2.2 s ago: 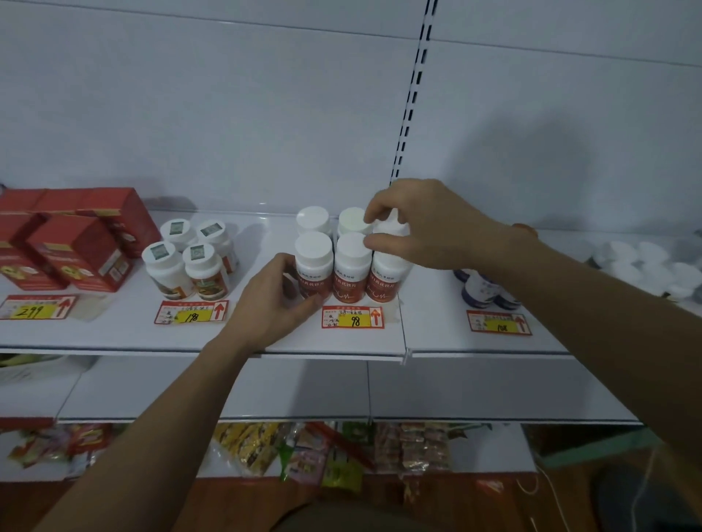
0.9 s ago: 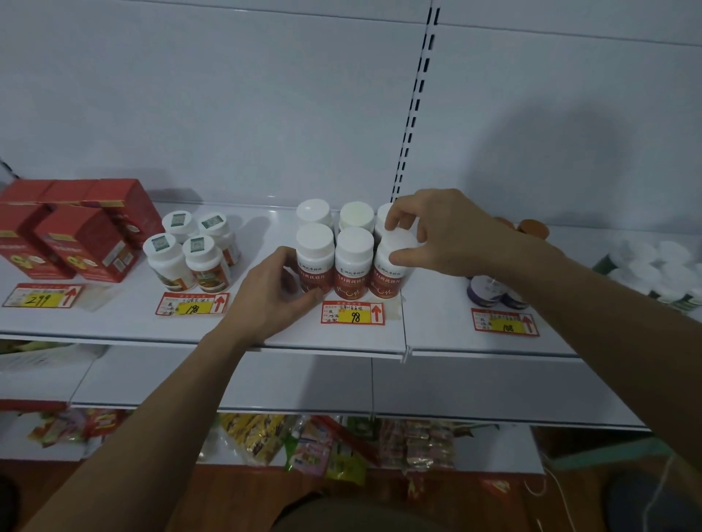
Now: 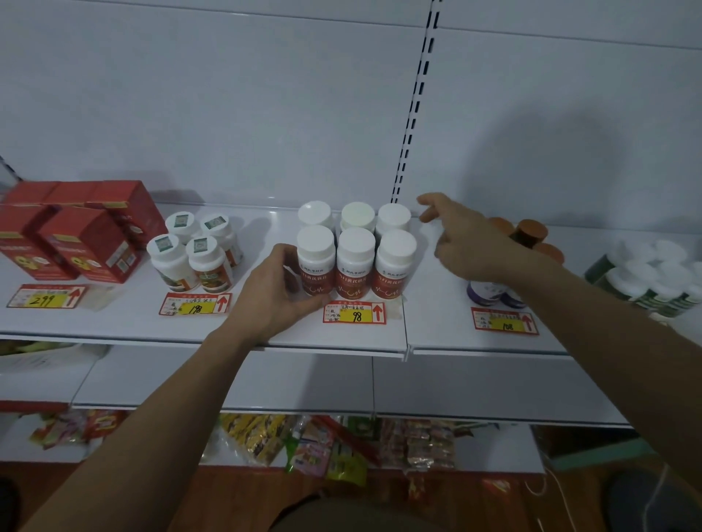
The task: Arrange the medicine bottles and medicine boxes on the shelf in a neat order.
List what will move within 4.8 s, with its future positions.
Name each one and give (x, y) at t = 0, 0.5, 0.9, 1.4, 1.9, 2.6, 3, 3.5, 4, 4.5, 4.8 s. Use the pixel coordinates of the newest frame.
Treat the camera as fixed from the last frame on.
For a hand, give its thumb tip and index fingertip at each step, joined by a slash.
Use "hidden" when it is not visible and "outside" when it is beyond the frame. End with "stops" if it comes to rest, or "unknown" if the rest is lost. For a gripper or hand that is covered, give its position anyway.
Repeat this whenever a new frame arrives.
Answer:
white bottle with red label: (316, 259) (315, 260) (316, 261) (318, 258) (317, 259) (246, 240) stops
white bottle with red label: (354, 263) (354, 263) (354, 263) (355, 262) (353, 249) stops
left hand: (333, 296)/(304, 257) (329, 294)/(305, 262) (332, 300)/(303, 256) (333, 305)/(338, 245) (330, 312)/(328, 247) (150, 253)/(154, 191) (157, 250)/(178, 232) (166, 256)/(181, 235) (171, 255)/(180, 232) (168, 255)/(186, 236) (164, 250)/(184, 233)
right hand: (441, 248)/(417, 204) (387, 299)/(386, 229) (386, 298)/(386, 230) (386, 297)/(383, 228) (420, 296)/(410, 214) (262, 207)/(248, 167) (203, 237)/(203, 221) (193, 251)/(195, 230) (196, 252)/(199, 231) (198, 253)/(202, 231) (195, 248)/(200, 227)

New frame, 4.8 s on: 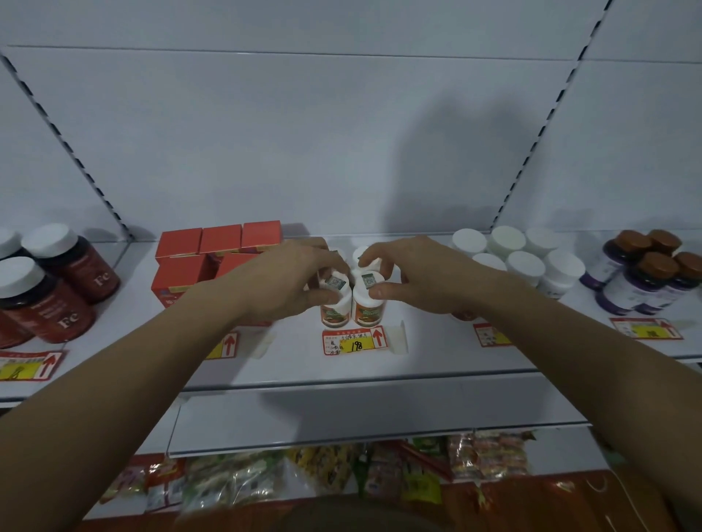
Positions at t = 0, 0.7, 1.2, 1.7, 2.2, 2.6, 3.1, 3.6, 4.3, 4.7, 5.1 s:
red medicine box: (178, 279) (178, 279) (178, 279) (178, 279) (178, 279) (178, 279) (188, 299) (191, 305) (186, 297) (180, 296) (152, 301)
red medicine box: (235, 269) (235, 269) (235, 269) (235, 269) (235, 269) (235, 269) (235, 269) (222, 298) (216, 294) (213, 291) (186, 297)
red medicine box: (261, 236) (261, 236) (261, 236) (261, 236) (261, 236) (261, 236) (270, 232) (281, 256) (261, 291) (255, 288) (231, 295)
left hand: (340, 291)/(351, 271) (349, 256)/(345, 236) (342, 326)/(344, 258) (344, 328)/(349, 223) (177, 268)/(172, 235) (165, 256)/(171, 238) (196, 290)/(209, 263) (220, 294)/(236, 259) (178, 292)/(187, 263) (169, 290)/(179, 270) (143, 298)/(152, 278)
right hand: (369, 286)/(361, 263) (367, 251)/(362, 234) (368, 322)/(358, 262) (367, 328)/(356, 233) (277, 279)/(261, 248) (249, 250)/(253, 238) (262, 248)/(258, 216) (273, 256)/(263, 213) (231, 300)/(239, 259) (226, 298)/(231, 261) (198, 303)/(208, 261)

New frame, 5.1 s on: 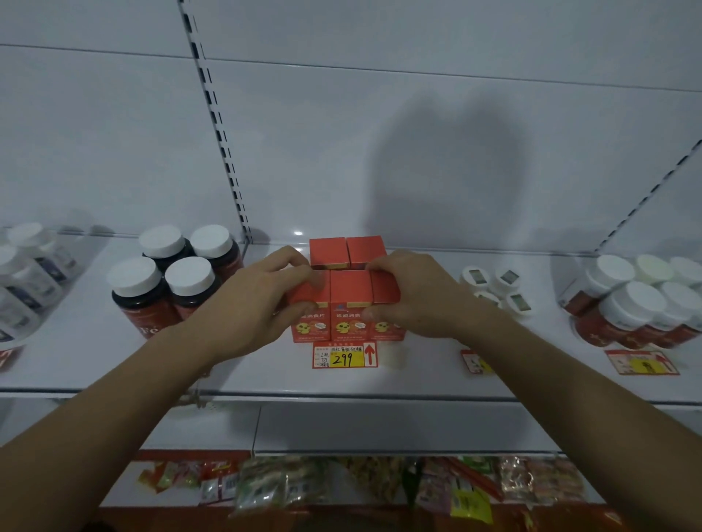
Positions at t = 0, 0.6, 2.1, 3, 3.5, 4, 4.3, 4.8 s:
red medicine box: (350, 306) (351, 302) (350, 302) (336, 297) stops
dark Fe bottle with white cap: (194, 285) (194, 285) (194, 285) (194, 285) (194, 285) (188, 301) stops
left hand: (315, 305)/(322, 286) (345, 331)/(347, 221) (339, 326)/(354, 236) (194, 311)/(165, 236) (89, 288)/(111, 249) (117, 295)/(131, 272) (126, 291)/(137, 271) (131, 289)/(140, 268)
right hand: (360, 312)/(361, 271) (370, 320)/(363, 220) (362, 327)/(357, 236) (323, 314)/(320, 227) (187, 281)/(193, 244) (164, 289)/(178, 269) (166, 290)/(185, 269) (162, 288)/(193, 266)

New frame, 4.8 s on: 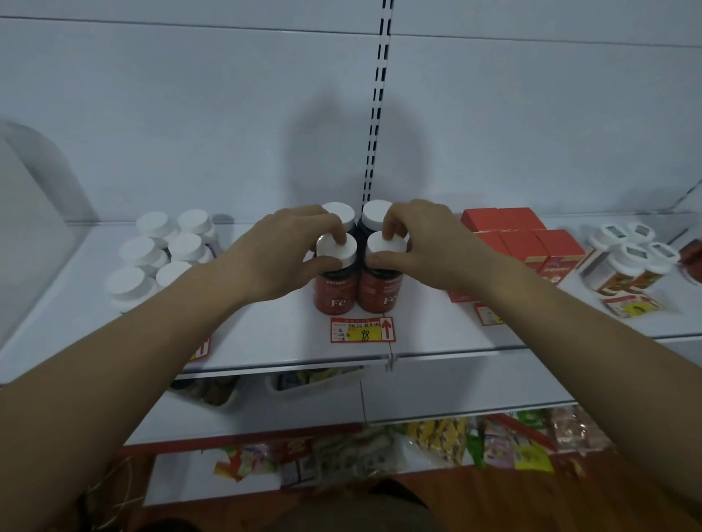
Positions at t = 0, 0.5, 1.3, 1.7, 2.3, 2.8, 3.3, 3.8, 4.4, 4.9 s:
dark Fe bottle with white cap: (336, 274) (338, 269) (346, 273) (349, 270) (179, 214) stops
small white bottle with blue label: (131, 289) (131, 289) (131, 289) (131, 289) (131, 289) (131, 289) (119, 300) (127, 303) (133, 303) (133, 303)
small white bottle with blue label: (173, 275) (173, 275) (173, 275) (173, 275) (173, 275) (173, 275) (175, 295) (178, 299) (189, 300) (189, 300)
left hand: (339, 262)/(341, 242) (354, 271)/(340, 170) (349, 300)/(346, 202) (351, 300)/(348, 201) (185, 266)/(167, 158) (109, 293)/(114, 241) (124, 292)/(138, 263) (124, 291)/(133, 266) (129, 247)/(143, 238) (132, 254)/(141, 246)
right hand: (368, 259)/(387, 237) (392, 264)/(384, 177) (387, 294)/(367, 203) (388, 295)/(369, 211) (301, 263)/(288, 185) (187, 273)/(188, 227) (162, 292)/(168, 264) (161, 293)/(164, 264) (187, 251)/(183, 229) (177, 254)/(181, 232)

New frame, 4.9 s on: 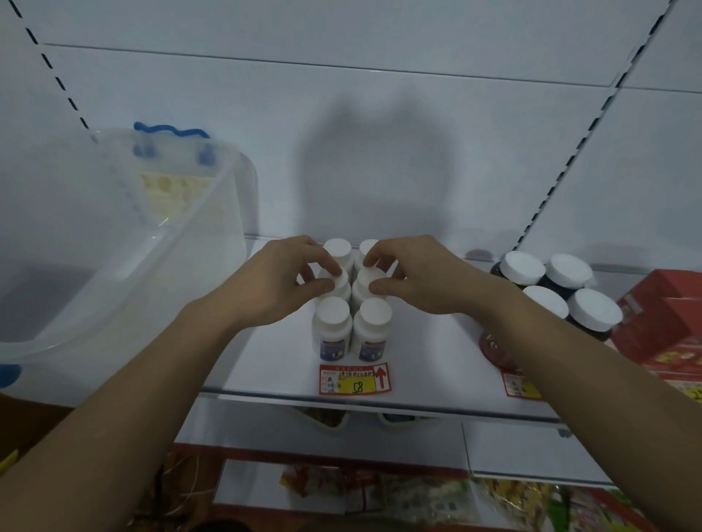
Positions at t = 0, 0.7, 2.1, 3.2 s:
left hand: (334, 281)/(339, 273) (344, 246)/(353, 237) (345, 365)/(348, 271) (344, 366)/(347, 276)
right hand: (369, 284)/(366, 262) (371, 251)/(362, 237) (356, 364)/(360, 291) (364, 364)/(361, 280)

